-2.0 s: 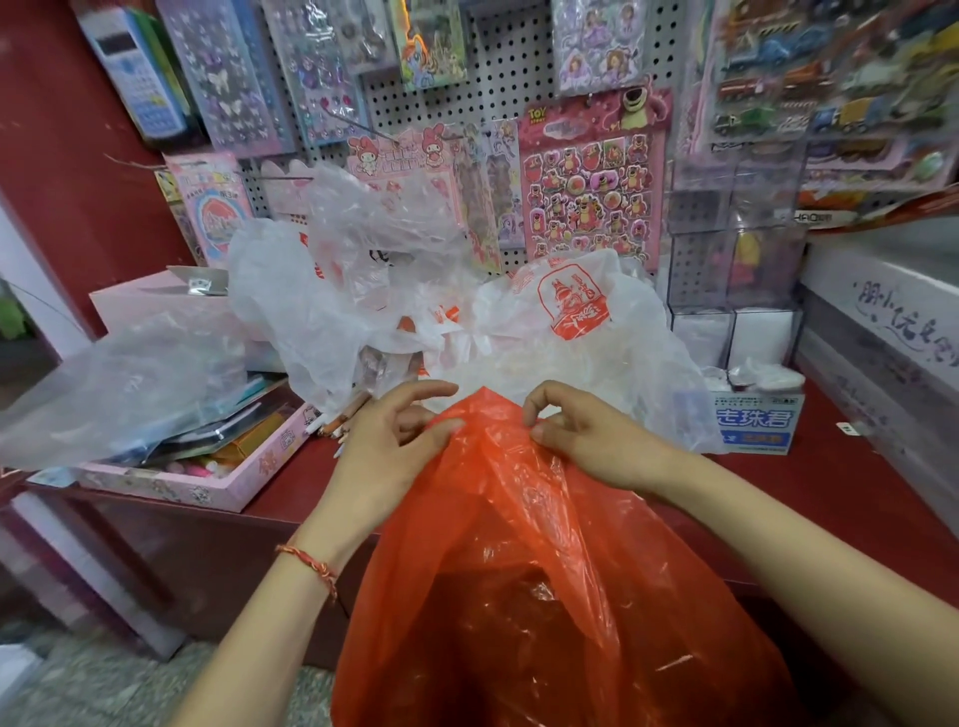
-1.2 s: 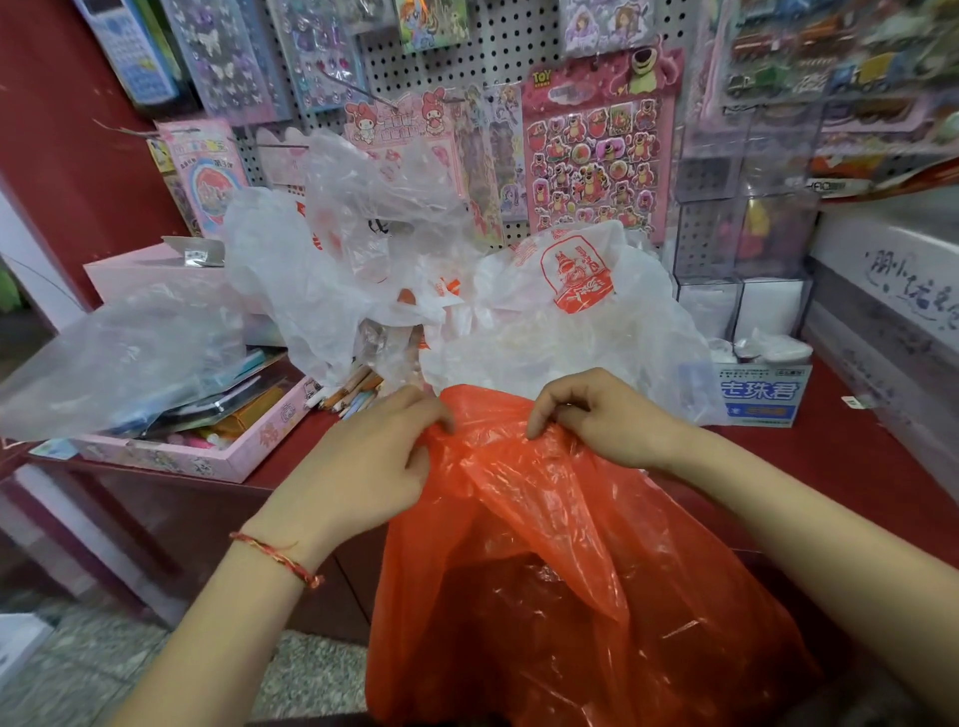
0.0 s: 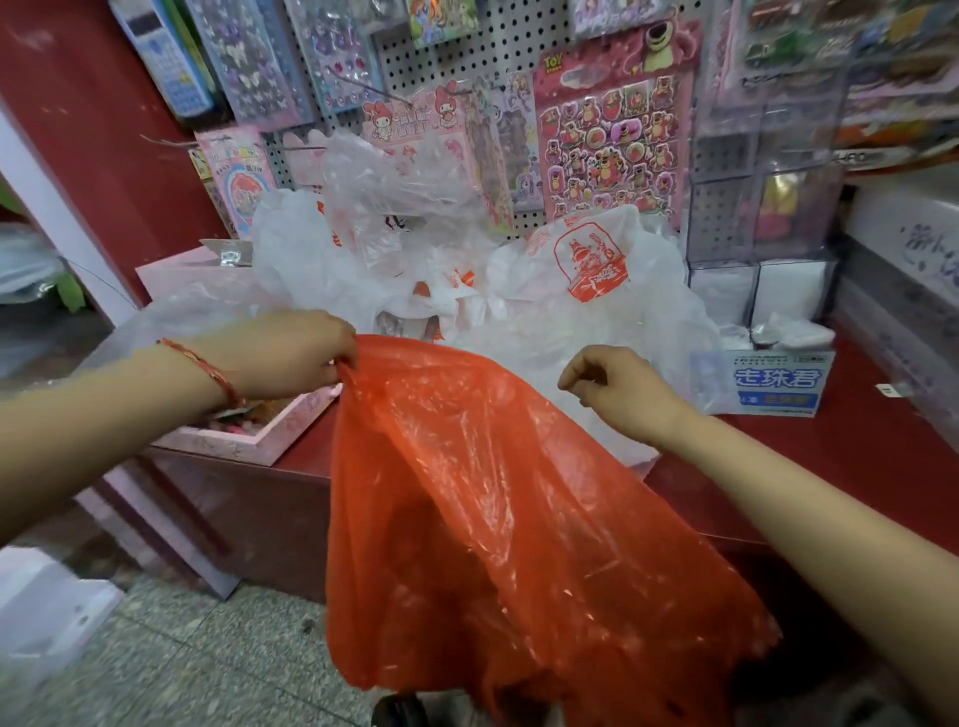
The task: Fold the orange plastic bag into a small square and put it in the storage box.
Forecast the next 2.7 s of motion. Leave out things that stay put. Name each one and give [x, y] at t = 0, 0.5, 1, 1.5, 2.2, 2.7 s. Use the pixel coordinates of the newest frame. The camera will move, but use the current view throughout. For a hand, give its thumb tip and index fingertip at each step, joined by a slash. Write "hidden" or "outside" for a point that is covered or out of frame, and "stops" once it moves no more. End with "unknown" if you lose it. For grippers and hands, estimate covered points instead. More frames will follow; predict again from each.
orange plastic bag: [509, 540] [416, 510] [393, 523] [488, 530] [410, 522] [437, 497]
left hand: [345, 366]/[355, 369] [280, 323]/[285, 330] [238, 336]/[238, 341] [229, 404]/[204, 404] [342, 304]/[332, 316] [290, 312]/[263, 306]
right hand: [575, 382]/[562, 390] [514, 597]/[558, 588] [491, 523]/[510, 539] [647, 350]/[678, 372] [571, 582]/[576, 582] [602, 414]/[594, 407]

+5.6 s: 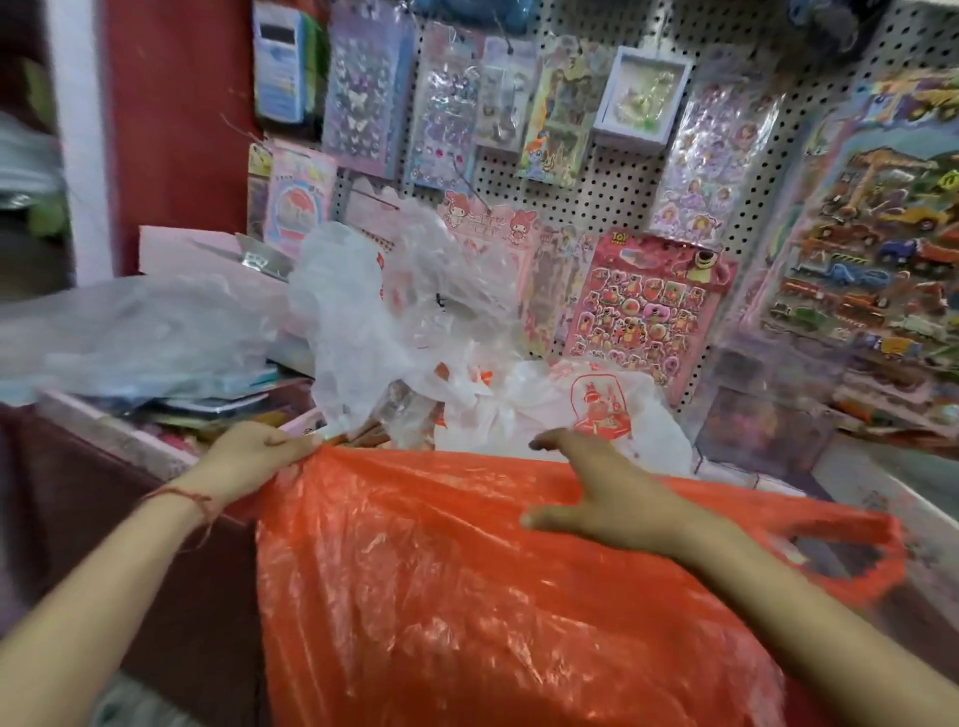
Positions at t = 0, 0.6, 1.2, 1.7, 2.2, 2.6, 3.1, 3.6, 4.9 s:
orange plastic bag: [517, 607] [446, 641] [438, 652] [454, 644] [487, 590] [476, 502] [529, 499] [527, 551] [566, 532]
left hand: [319, 444]/[292, 482] [344, 429]/[309, 457] [344, 417]/[313, 431] [284, 433]/[275, 445] [283, 461]/[251, 460] [263, 364]/[230, 323] [425, 482]/[394, 451] [384, 502]/[363, 435] [343, 502]/[363, 512]
right hand: [522, 516]/[529, 446] [483, 528]/[489, 532] [451, 560]/[469, 570] [670, 612]/[692, 619] [707, 451]/[736, 465] [699, 335]/[698, 346] [648, 303]/[647, 253] [545, 566]/[536, 500] [518, 573]/[523, 601]

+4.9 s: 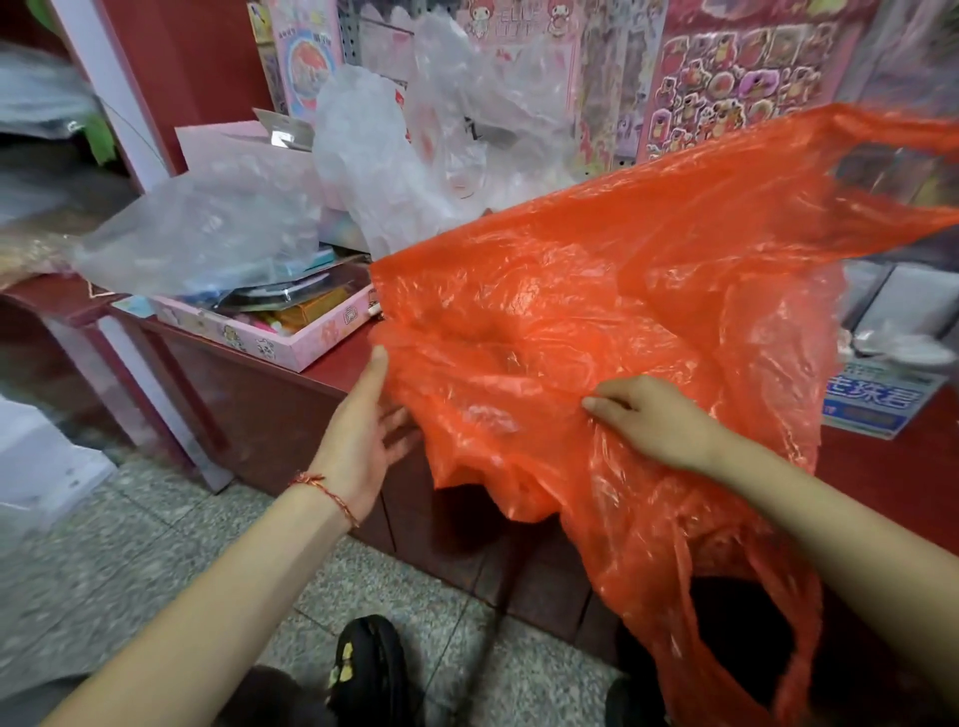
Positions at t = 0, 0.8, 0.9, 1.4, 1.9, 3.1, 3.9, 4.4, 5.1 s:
orange plastic bag: [629, 352] [623, 356] [611, 356] [619, 365] [600, 371] [616, 367] [577, 371] [579, 382] [576, 389]
left hand: [391, 344]/[419, 357] [307, 429]/[339, 423] [300, 438]/[329, 426] [334, 426]/[349, 465] [295, 465]/[311, 489] [312, 428]/[336, 474] [272, 417]/[289, 455] [303, 409]/[321, 425] [281, 421]/[316, 446]
right hand: [582, 400]/[591, 425] [630, 397]/[645, 426] [617, 402]/[632, 428] [702, 546]/[761, 624] [905, 427]/[950, 452] [495, 515]/[486, 464] [503, 489]/[602, 473] [628, 556]/[630, 501] [462, 532]/[470, 505]

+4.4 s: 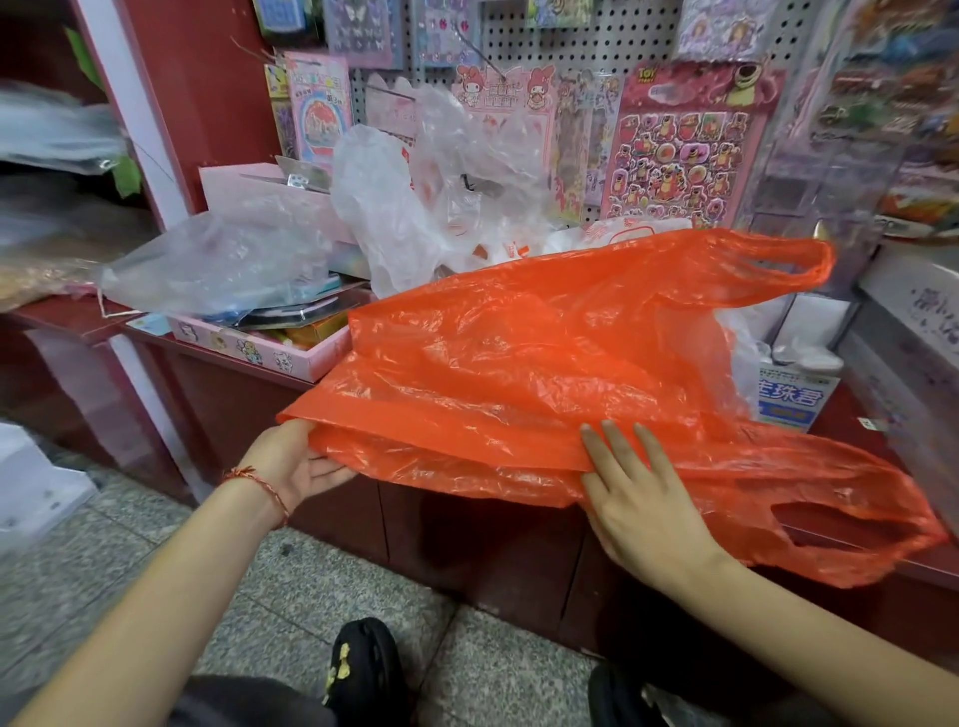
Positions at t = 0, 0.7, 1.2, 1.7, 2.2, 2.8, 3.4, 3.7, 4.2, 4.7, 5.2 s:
orange plastic bag: [562, 382] [559, 390] [542, 378] [495, 401] [474, 428] [419, 411] [471, 358] [483, 328] [482, 316] [506, 312] [489, 342]
left hand: [333, 406]/[350, 419] [313, 418]/[341, 439] [293, 420]/[315, 422] [247, 364]/[284, 367] [218, 412]/[213, 411] [242, 375]/[256, 390] [225, 264]/[246, 272] [236, 213]/[247, 212] [244, 152]/[270, 168] [267, 177]/[275, 168] [263, 194]/[274, 197]
right hand: [603, 527]/[604, 480] [465, 513]/[472, 489] [658, 492]/[658, 480] [486, 612]/[512, 613] [404, 326]/[395, 275] [373, 285]/[395, 266] [572, 191]/[574, 194] [608, 137]/[614, 146] [640, 130]/[640, 137] [662, 188]/[657, 193] [638, 255]/[635, 242]

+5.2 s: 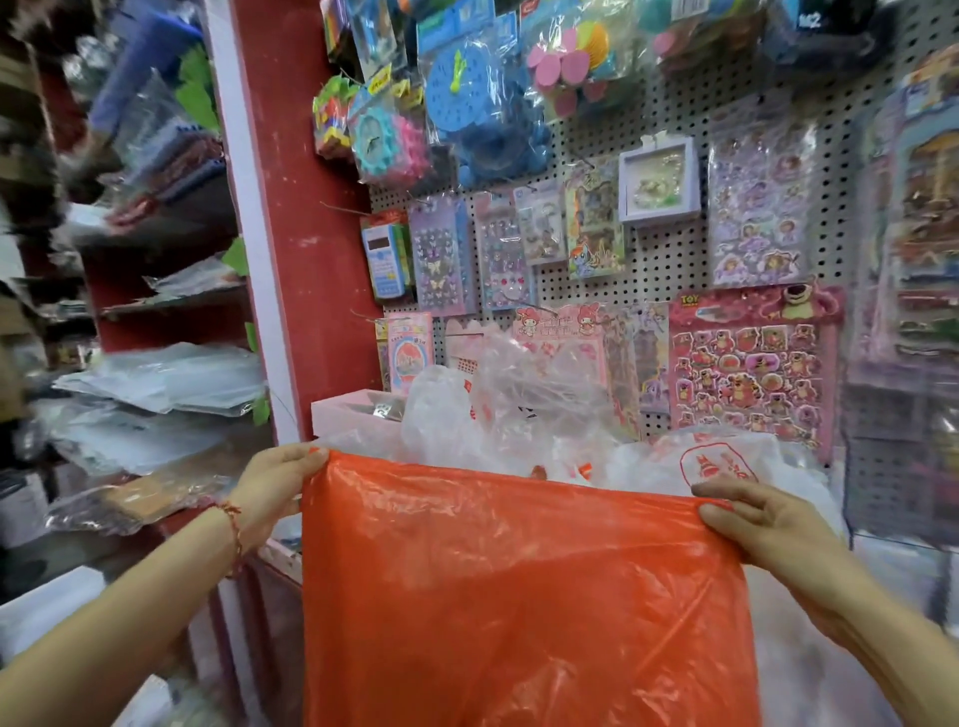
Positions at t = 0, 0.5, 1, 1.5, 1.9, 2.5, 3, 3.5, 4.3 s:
orange plastic bag: [524, 615] [591, 657] [595, 671] [619, 678] [578, 660] [556, 660] [517, 653] [507, 648] [493, 632]
left hand: [326, 454]/[336, 454] [587, 528]/[593, 517] [498, 544]/[496, 548] [381, 553]/[364, 564] [454, 442]/[450, 463] [547, 464]/[539, 514] [490, 469]/[485, 494] [439, 481]/[441, 506] [393, 449]/[405, 470]
right hand: [693, 510]/[685, 496] [662, 492]/[650, 473] [652, 507]/[663, 508] [715, 516]/[725, 517] [650, 501]/[632, 485] [558, 500]/[580, 510] [588, 590]/[608, 592] [567, 567]/[609, 571] [575, 509]/[585, 504]

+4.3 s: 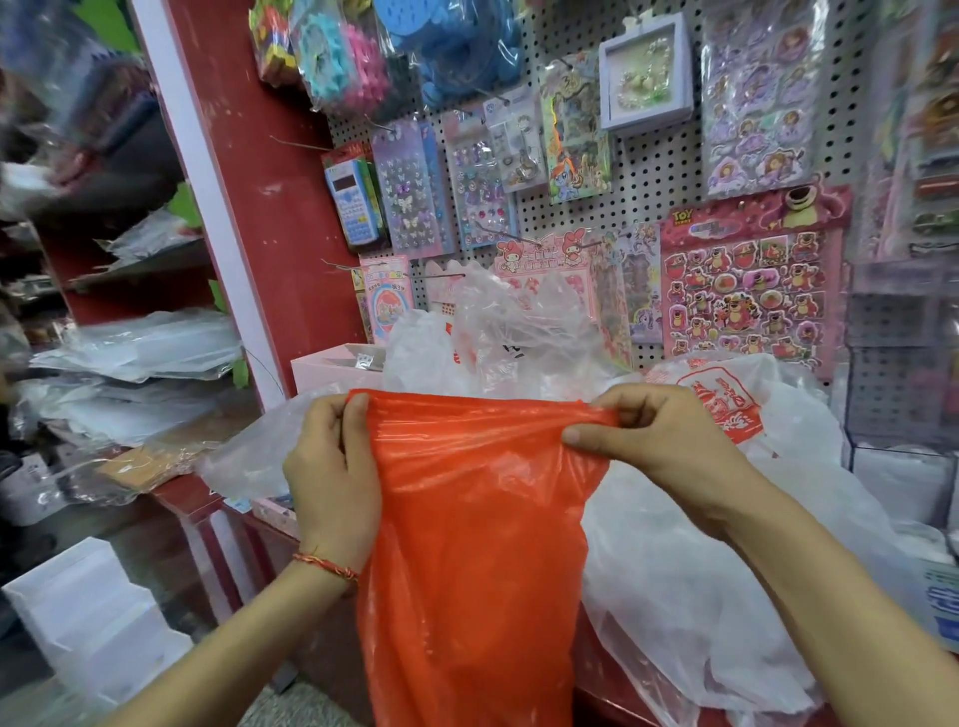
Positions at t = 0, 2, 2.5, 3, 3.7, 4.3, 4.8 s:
orange plastic bag: [472, 570] [523, 596] [599, 647] [552, 680] [583, 695] [620, 577] [630, 606]
left hand: [355, 391]/[370, 412] [254, 451]/[258, 489] [349, 525]/[361, 553] [354, 526]/[345, 561] [333, 539]/[344, 553] [481, 575]/[479, 525] [442, 595]/[448, 544]
right hand: [556, 438]/[566, 432] [782, 506]/[794, 519] [506, 573]/[522, 561] [541, 636]/[554, 550] [678, 552]/[728, 580] [667, 504]/[652, 458] [688, 625]/[684, 540]

